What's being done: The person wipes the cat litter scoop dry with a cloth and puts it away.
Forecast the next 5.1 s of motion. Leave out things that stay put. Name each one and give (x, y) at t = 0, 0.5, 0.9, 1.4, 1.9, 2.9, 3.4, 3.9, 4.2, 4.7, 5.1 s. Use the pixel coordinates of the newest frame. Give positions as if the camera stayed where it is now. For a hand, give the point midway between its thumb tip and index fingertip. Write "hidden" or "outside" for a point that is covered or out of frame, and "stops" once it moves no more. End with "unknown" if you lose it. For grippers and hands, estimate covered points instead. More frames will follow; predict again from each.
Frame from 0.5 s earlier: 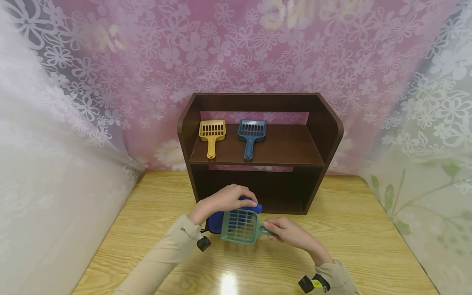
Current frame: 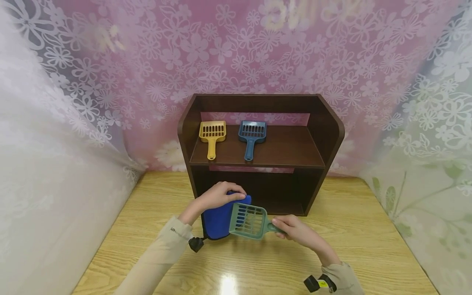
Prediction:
green cat litter scoop: (251, 222) (263, 201) (262, 194) (264, 189) (261, 194) (254, 212) (260, 208) (275, 201) (284, 187) (303, 151) (296, 136)
blue cloth: (221, 219) (237, 227) (250, 222) (257, 226) (253, 221) (234, 226) (231, 220) (229, 225) (228, 227) (229, 231) (229, 234)
left hand: (251, 196) (249, 191) (247, 191) (252, 199) (244, 192) (246, 188) (244, 188) (244, 193) (243, 195) (245, 200) (245, 203)
right hand: (279, 226) (286, 218) (279, 210) (276, 207) (272, 212) (272, 228) (280, 225) (295, 220) (304, 208) (315, 173) (310, 154)

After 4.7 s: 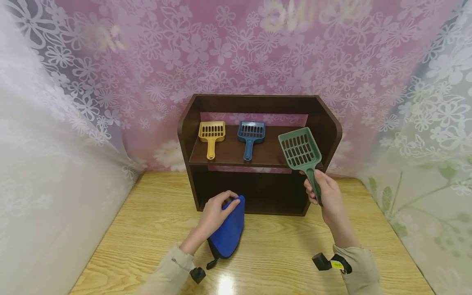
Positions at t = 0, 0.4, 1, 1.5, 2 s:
green cat litter scoop: (301, 151) (294, 136) (293, 131) (294, 133) hidden
right hand: (312, 172) (308, 154) (305, 141) (304, 140) unknown

